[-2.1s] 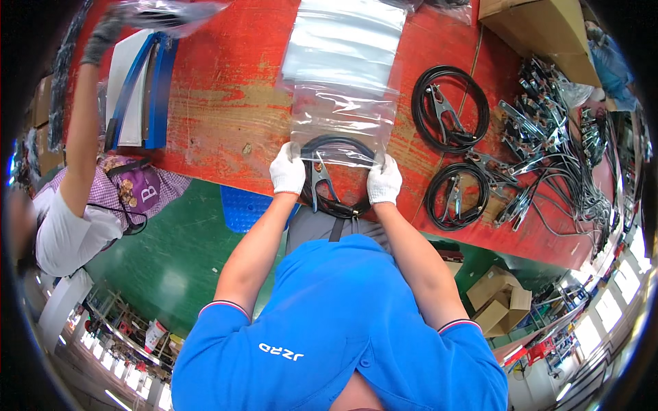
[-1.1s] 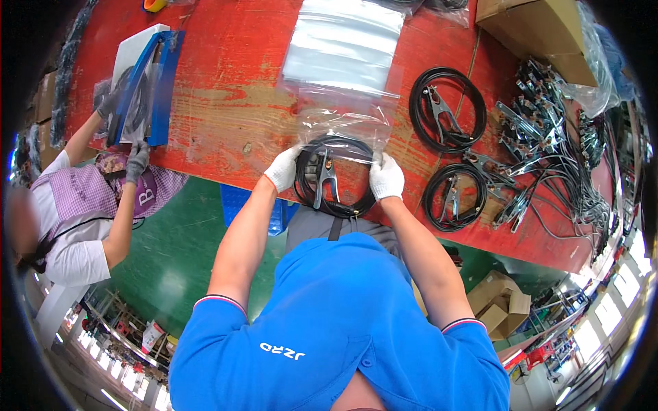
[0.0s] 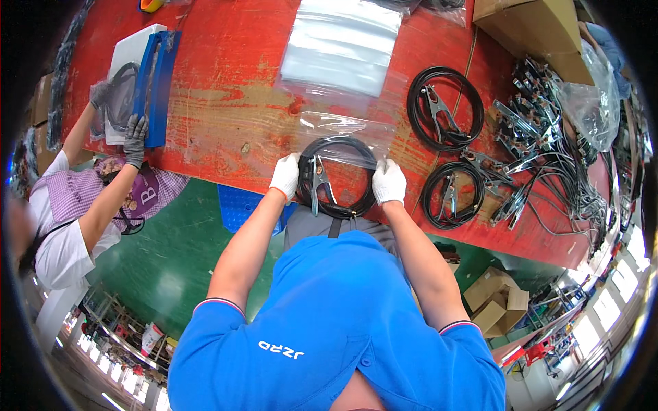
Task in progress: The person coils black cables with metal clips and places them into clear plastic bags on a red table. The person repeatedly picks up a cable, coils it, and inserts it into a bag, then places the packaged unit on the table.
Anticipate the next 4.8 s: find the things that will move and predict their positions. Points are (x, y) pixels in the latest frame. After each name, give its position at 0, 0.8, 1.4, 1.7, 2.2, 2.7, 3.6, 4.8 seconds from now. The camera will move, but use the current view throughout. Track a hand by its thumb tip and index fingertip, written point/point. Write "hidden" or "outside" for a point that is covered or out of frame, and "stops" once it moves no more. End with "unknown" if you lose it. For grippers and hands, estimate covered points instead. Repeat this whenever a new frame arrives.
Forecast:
coiled black cable with metal clamp: (336, 177) (334, 176) (338, 175) (324, 165) (124, 82) stops
clear plastic bag: (344, 136) (342, 144) (340, 169) (317, 169) (124, 84) stops
coiled black cable with metal clamp: (445, 109) (445, 109) (445, 109) (445, 109) (445, 109) (445, 109) (393, 130) (327, 160)
left hand: (297, 154)/(308, 161) (293, 173)/(288, 175) (290, 202)/(291, 217) (242, 173)/(248, 196) (173, 115)/(182, 120) (403, 120)/(373, 98) (371, 142)/(350, 134) (296, 168)/(280, 167)
right hand: (380, 161)/(383, 164) (378, 169)/(381, 175) (373, 208)/(376, 213) (383, 157)/(381, 180) (261, 101)/(273, 106) (450, 207)/(445, 209) (431, 117)/(424, 99) (367, 127)/(370, 119)

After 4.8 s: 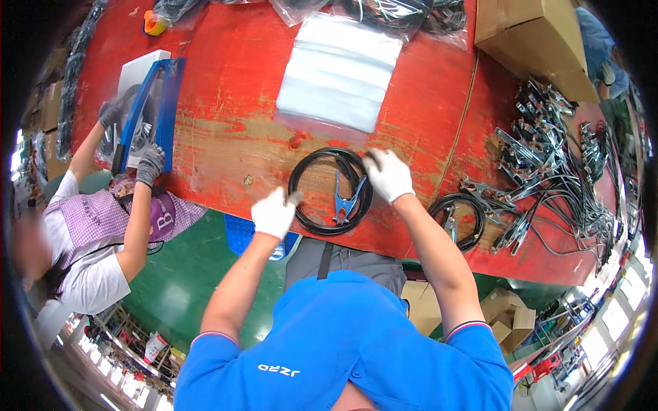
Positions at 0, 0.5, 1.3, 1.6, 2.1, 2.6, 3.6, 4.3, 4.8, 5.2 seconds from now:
coiled black cable with metal clamp: (330, 191) (331, 198) (331, 198) (331, 198) (331, 198) (331, 198) (321, 205) stops
clear plastic bag: hidden (342, 77) (343, 80) (343, 78) (361, 128) (347, 145) (336, 145) (335, 151) (331, 159) (328, 171)
left hand: (298, 200)/(284, 198) (327, 104)/(324, 101) (336, 99)/(332, 98) (329, 108)/(333, 99) (311, 147)/(308, 149) (306, 161)/(301, 165) (291, 165)/(292, 160) (286, 171)/(287, 168) (283, 185)/(282, 187) (277, 207)/(274, 208)
right hand: (368, 161)/(371, 151) (384, 134)/(386, 129) (360, 103)/(366, 90) (382, 110)/(381, 99) (374, 163)/(376, 171) (355, 176)/(358, 176) (365, 178)/(360, 177) (366, 185)/(368, 180) (361, 196)/(367, 200) (357, 215)/(362, 216)

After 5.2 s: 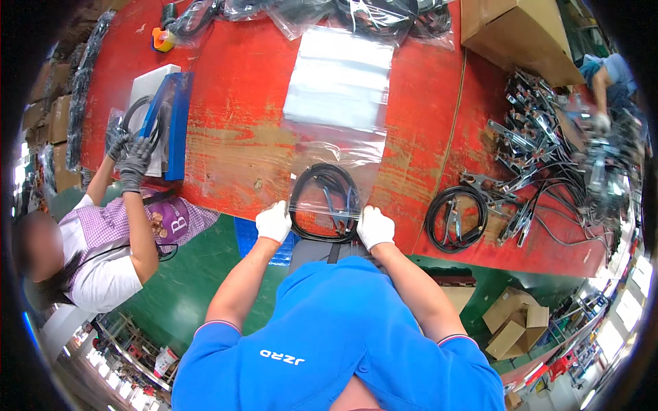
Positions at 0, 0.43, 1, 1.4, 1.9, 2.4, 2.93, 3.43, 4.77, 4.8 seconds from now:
coiled black cable with metal clamp: (325, 202) (331, 200) (227, 118) (151, 115) stops
clear plastic bag: (333, 175) (332, 197) (231, 117) (148, 118) stops
coiled black cable with metal clamp: (455, 219) (455, 219) (455, 219) (455, 219) (451, 218) (369, 192) (351, 184) (341, 194) stops
left hand: (285, 210)/(282, 211) (289, 241)/(288, 246) (178, 146)/(189, 145) (307, 191)/(303, 189) (438, 207)/(428, 184) (344, 205)/(327, 200) (312, 180)/(304, 170) (304, 148)/(298, 141) (340, 118)/(341, 111) (338, 118)/(339, 112)
right hand: (363, 215)/(368, 216) (355, 240)/(362, 242) (258, 116)/(271, 122) (359, 225)/(362, 225) (455, 233)/(461, 235) (395, 182)/(400, 168) (382, 184)/(390, 166) (379, 144)/(382, 138) (362, 117)/(366, 115) (362, 118)/(366, 114)

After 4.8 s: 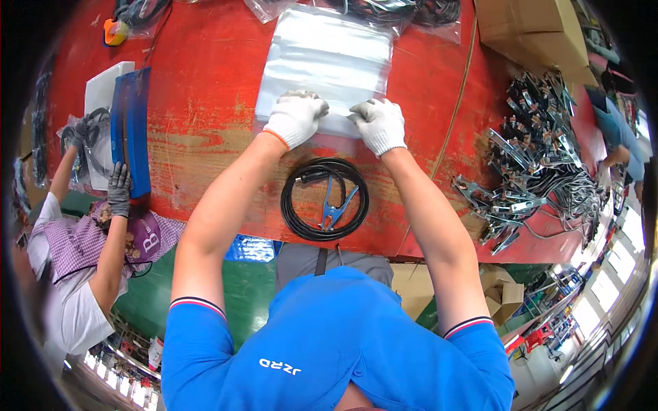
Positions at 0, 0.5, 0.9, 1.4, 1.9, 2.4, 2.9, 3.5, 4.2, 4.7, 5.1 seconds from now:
coiled black cable with metal clamp: (325, 199) (325, 199) (325, 199) (325, 199) (325, 199) (314, 212) (315, 208) (313, 210) (314, 207) (311, 205) (312, 202)
clear plastic bag: (326, 74) (325, 75) (324, 75) (360, 106) (343, 126) (330, 130) (324, 131) (317, 153) (314, 161) (312, 169) (312, 192)
left hand: (321, 117)/(321, 109) (326, 123)/(315, 115) (319, 116)/(312, 111) (304, 138)/(300, 133) (296, 160)/(291, 165) (283, 168)/(286, 171) (281, 178)/(290, 174) (270, 183)/(272, 182) (272, 197)/(269, 199) (272, 212)/(269, 212) (286, 241)/(284, 243)
right hand: (349, 117)/(353, 111) (350, 122)/(355, 119) (361, 120)/(365, 119) (391, 145)/(401, 140) (356, 176)/(358, 180) (350, 179)/(344, 180) (361, 177)/(353, 178) (356, 187)/(355, 186) (354, 195)/(359, 196) (352, 200)/(357, 201) (348, 228)/(352, 233)

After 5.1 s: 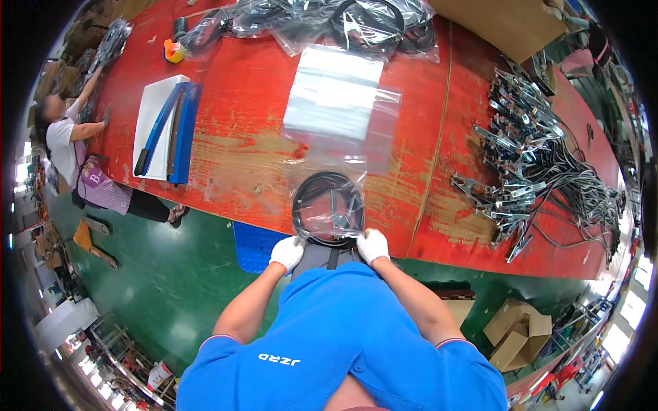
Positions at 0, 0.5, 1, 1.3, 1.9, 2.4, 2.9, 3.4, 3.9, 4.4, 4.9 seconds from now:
coiled black cable with metal clamp: (328, 210) (260, 136) (256, 104) stops
clear plastic bag: (328, 200) (257, 135) (258, 104) stops
long black cable with metal clamp: hidden hidden hidden hidden hidden (534, 205) (551, 224) (541, 248) (437, 289) (369, 297) (450, 276)
left hand: (302, 243)/(300, 247) (193, 128)/(204, 134) (221, 171)/(226, 175) (347, 182)/(346, 185) (468, 220)/(463, 218) (538, 208)/(533, 202) (556, 211)/(552, 213) (533, 250)/(528, 255) (319, 327)/(315, 334) (280, 343)/(289, 333) (443, 275)/(436, 276)
right hand: (360, 234)/(364, 241) (283, 98)/(285, 109) (294, 199)/(301, 200) (468, 238)/(465, 244) (514, 199)/(505, 203) (533, 206)/(525, 208) (555, 239)/(550, 236) (542, 254)/(545, 250) (523, 255)/(523, 248) (453, 291)/(449, 281) (464, 292)/(460, 283)

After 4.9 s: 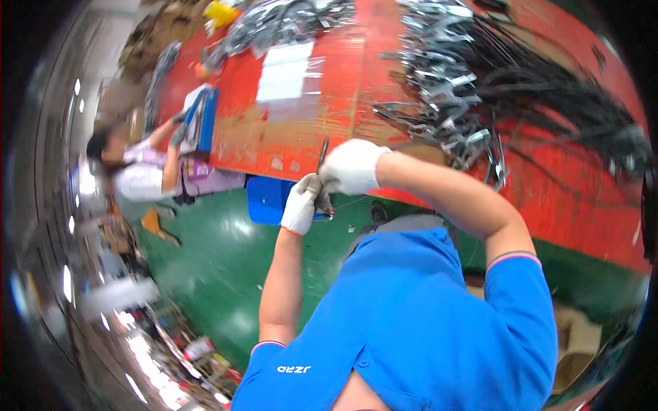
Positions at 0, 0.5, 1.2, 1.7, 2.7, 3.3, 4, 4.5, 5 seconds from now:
long black cable with metal clamp: (323, 175) (347, 183) (256, 204) (295, 168) (241, 205) (332, 198) (286, 196) (335, 223) (291, 161)
left hand: (318, 175)/(327, 184) (311, 154)/(323, 166) (218, 187)/(230, 196) (271, 149)/(279, 157) (209, 191)/(228, 198) (282, 169)/(313, 192) (268, 176)/(273, 189) (322, 194)/(336, 197) (314, 177)/(306, 177)
right hand: (331, 188)/(336, 183) (328, 153)/(328, 149) (453, 166)/(451, 158) (332, 226)/(338, 221) (352, 235)/(356, 227) (314, 158)/(313, 150) (368, 213)/(370, 211) (324, 221)/(322, 213) (303, 147)/(305, 146)

